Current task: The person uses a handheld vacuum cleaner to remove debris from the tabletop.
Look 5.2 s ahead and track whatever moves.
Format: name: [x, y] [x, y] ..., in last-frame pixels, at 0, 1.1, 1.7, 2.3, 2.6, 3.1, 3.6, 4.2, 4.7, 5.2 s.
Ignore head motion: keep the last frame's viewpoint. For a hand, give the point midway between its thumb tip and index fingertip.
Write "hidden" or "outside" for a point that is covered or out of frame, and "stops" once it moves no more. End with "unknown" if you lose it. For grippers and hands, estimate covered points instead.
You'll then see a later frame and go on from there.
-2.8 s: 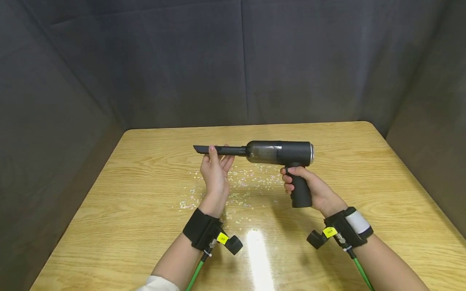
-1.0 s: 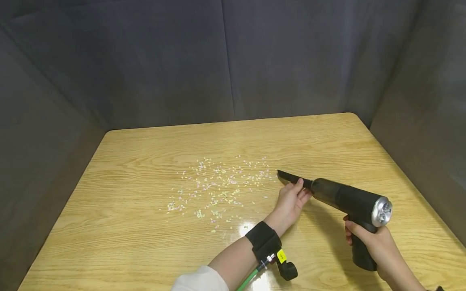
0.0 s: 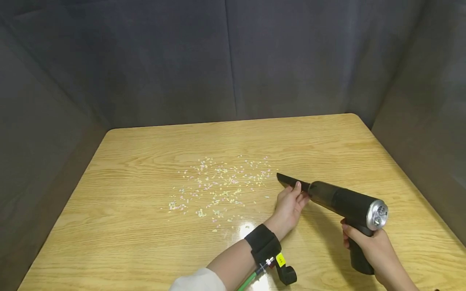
black handheld vacuum cleaner: [339, 199] [328, 194] [323, 188] [315, 179] [312, 178] [314, 181] [320, 187] [327, 194] [337, 203] [331, 204]
left hand: [298, 179] [289, 176] [287, 170] [285, 163] [282, 163] [281, 167] [284, 173] [285, 181] [291, 191] [283, 192]
right hand: [335, 219] [324, 213] [319, 206] [312, 197] [310, 196] [314, 199] [321, 205] [329, 214] [344, 224] [336, 225]

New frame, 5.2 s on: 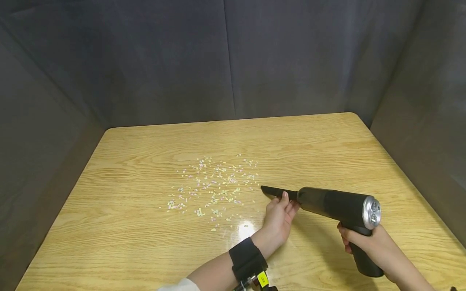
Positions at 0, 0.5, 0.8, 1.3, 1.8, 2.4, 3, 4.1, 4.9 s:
black handheld vacuum cleaner: [329, 203] [318, 197] [316, 195] [316, 191] [313, 188] [305, 178] [302, 179] [294, 172] [285, 169]
left hand: [282, 191] [274, 185] [275, 182] [275, 178] [275, 174] [271, 166] [268, 167] [264, 161] [255, 159]
right hand: [335, 224] [320, 217] [318, 214] [317, 209] [312, 206] [305, 197] [302, 197] [294, 191] [286, 188]

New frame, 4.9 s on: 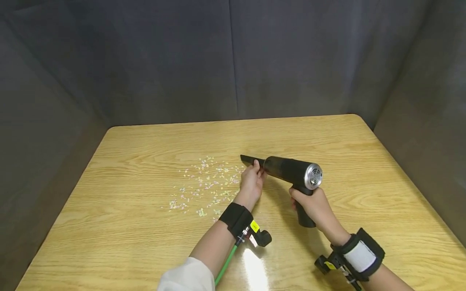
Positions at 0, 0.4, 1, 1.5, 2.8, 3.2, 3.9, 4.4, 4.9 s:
black handheld vacuum cleaner: [288, 170] [295, 175] [300, 180] [308, 185] [322, 201] [327, 208] [326, 222] [320, 212] [306, 207]
left hand: [258, 159] [264, 165] [267, 169] [272, 175] [279, 192] [280, 199] [272, 214] [267, 204] [259, 196]
right hand: [288, 189] [297, 194] [305, 199] [313, 202] [330, 221] [336, 229] [342, 240] [329, 231] [315, 225]

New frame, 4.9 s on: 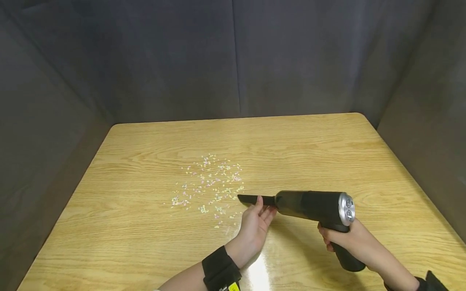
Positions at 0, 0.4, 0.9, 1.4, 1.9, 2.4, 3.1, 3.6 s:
black handheld vacuum cleaner: [307, 205] [307, 204] [309, 199] [304, 197] [296, 190] [294, 189] [298, 190] [292, 181]
left hand: [261, 194] [262, 192] [264, 185] [260, 184] [257, 176] [257, 175] [259, 176] [258, 166]
right hand: [315, 223] [316, 223] [315, 217] [309, 216] [298, 209] [297, 208] [300, 208] [293, 200]

